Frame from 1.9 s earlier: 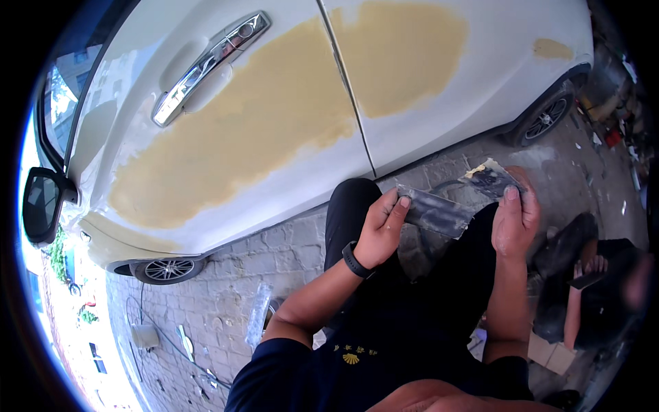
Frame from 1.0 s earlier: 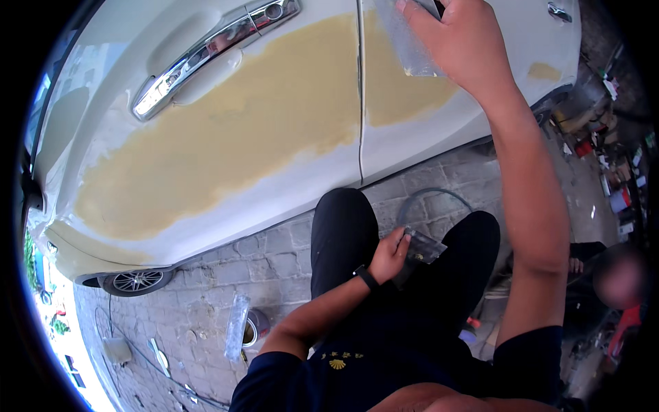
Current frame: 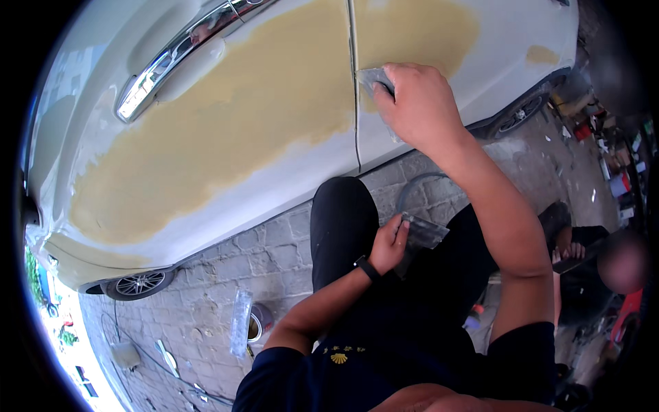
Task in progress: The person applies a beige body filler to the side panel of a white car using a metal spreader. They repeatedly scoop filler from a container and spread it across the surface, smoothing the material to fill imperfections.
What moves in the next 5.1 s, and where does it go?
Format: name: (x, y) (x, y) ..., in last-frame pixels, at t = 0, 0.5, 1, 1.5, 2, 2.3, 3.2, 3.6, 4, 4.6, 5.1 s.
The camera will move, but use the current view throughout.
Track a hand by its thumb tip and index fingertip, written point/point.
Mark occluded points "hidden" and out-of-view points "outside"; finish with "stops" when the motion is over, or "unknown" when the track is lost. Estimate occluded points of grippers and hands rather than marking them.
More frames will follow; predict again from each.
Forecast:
long rectangular metal spreader: (424, 232) (392, 206) (402, 225) (422, 220) (448, 244) (446, 250) (397, 237) (273, 306) (225, 326) (223, 324) (273, 312)
wide squarish metal spreader: (378, 88) (426, 180) outside (457, 213) (475, 236) (489, 238) (454, 181) (276, 192) (115, 163) (170, 267) (320, 311)
left hand: (407, 224)/(404, 228) (354, 193)/(369, 186) (366, 217)/(376, 202) (391, 205)/(402, 199) (422, 232)/(435, 231) (423, 237)/(433, 236) (359, 233)/(372, 224) (243, 311)/(245, 294) (212, 334)/(213, 329) (212, 332)/(211, 325) (249, 312)/(257, 298)
right hand: (381, 86)/(393, 86) (438, 186)/(428, 176) outside (466, 225)/(455, 206) (482, 231)/(468, 232) (484, 236)/(482, 225) (468, 181)/(460, 171) (280, 193)/(270, 176) (111, 167)/(111, 153) (173, 265)/(188, 264) (325, 309)/(324, 302)

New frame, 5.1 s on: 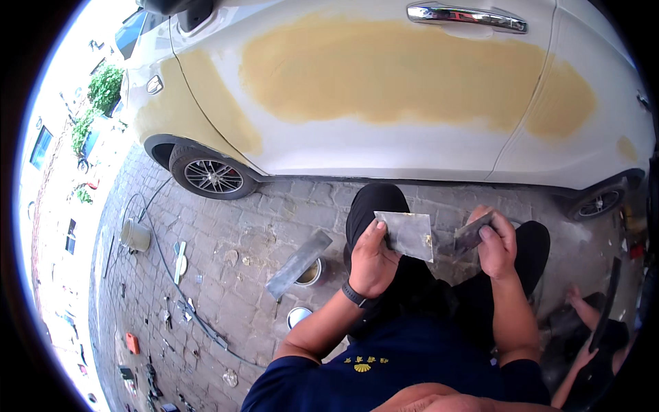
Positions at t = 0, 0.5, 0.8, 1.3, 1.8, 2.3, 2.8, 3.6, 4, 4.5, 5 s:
long rectangular metal spreader: (406, 235) (515, 270) (530, 248) (537, 244) (532, 236) (557, 227) (577, 189) (548, 214) (546, 216) (541, 211) (539, 209)
wide squarish metal spreader: (470, 235) (553, 268) (560, 267) (545, 256) (539, 250) (594, 228) (590, 226) (621, 150) (617, 152) (626, 146) (616, 150)
left hand: (382, 224)/(397, 216) (499, 246)/(510, 249) (515, 227)/(524, 229) (528, 248)/(536, 236) (531, 245)/(536, 239) (552, 203)/(552, 210) (569, 182)/(570, 186) (545, 206)/(543, 209) (542, 205)/(541, 210) (535, 200)/(535, 206) (532, 196)/(532, 201)
right hand: (480, 230)/(474, 230) (560, 260)/(546, 260) (570, 267)/(564, 259) (555, 255)/(553, 248) (545, 241)/(543, 237) (597, 232)/(597, 225) (595, 228)/(593, 223) (620, 150)/(621, 148) (617, 153)/(618, 149) (626, 150)/(627, 141) (615, 155)/(617, 144)

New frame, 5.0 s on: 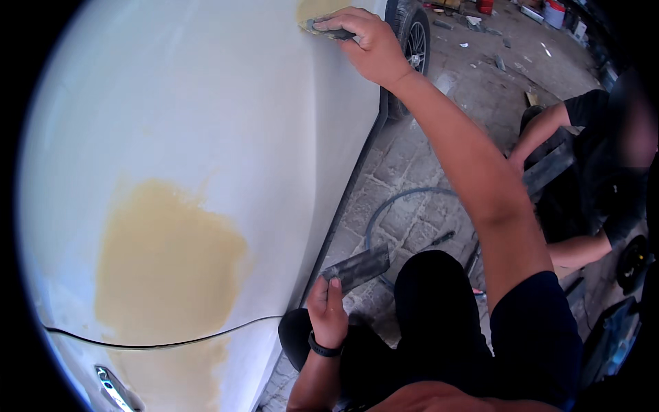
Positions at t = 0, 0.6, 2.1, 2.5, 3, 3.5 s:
long rectangular metal spreader: (357, 269) (335, 280) (533, 262) (558, 215) (547, 196) (539, 204)
wide squarish metal spreader: (329, 30) (365, 268) (537, 258) (558, 215) (547, 196) (539, 204)
left hand: (334, 281)/(341, 278) (299, 289)/(303, 274) (472, 374)/(477, 350) (307, 366)/(302, 354) (309, 370)/(316, 359) (314, 367)/(319, 356)
right hand: (339, 37)/(318, 25) (372, 277)/(347, 268) (553, 254)/(542, 239) (564, 220)/(562, 216) (554, 202)/(548, 196) (536, 208)/(532, 203)

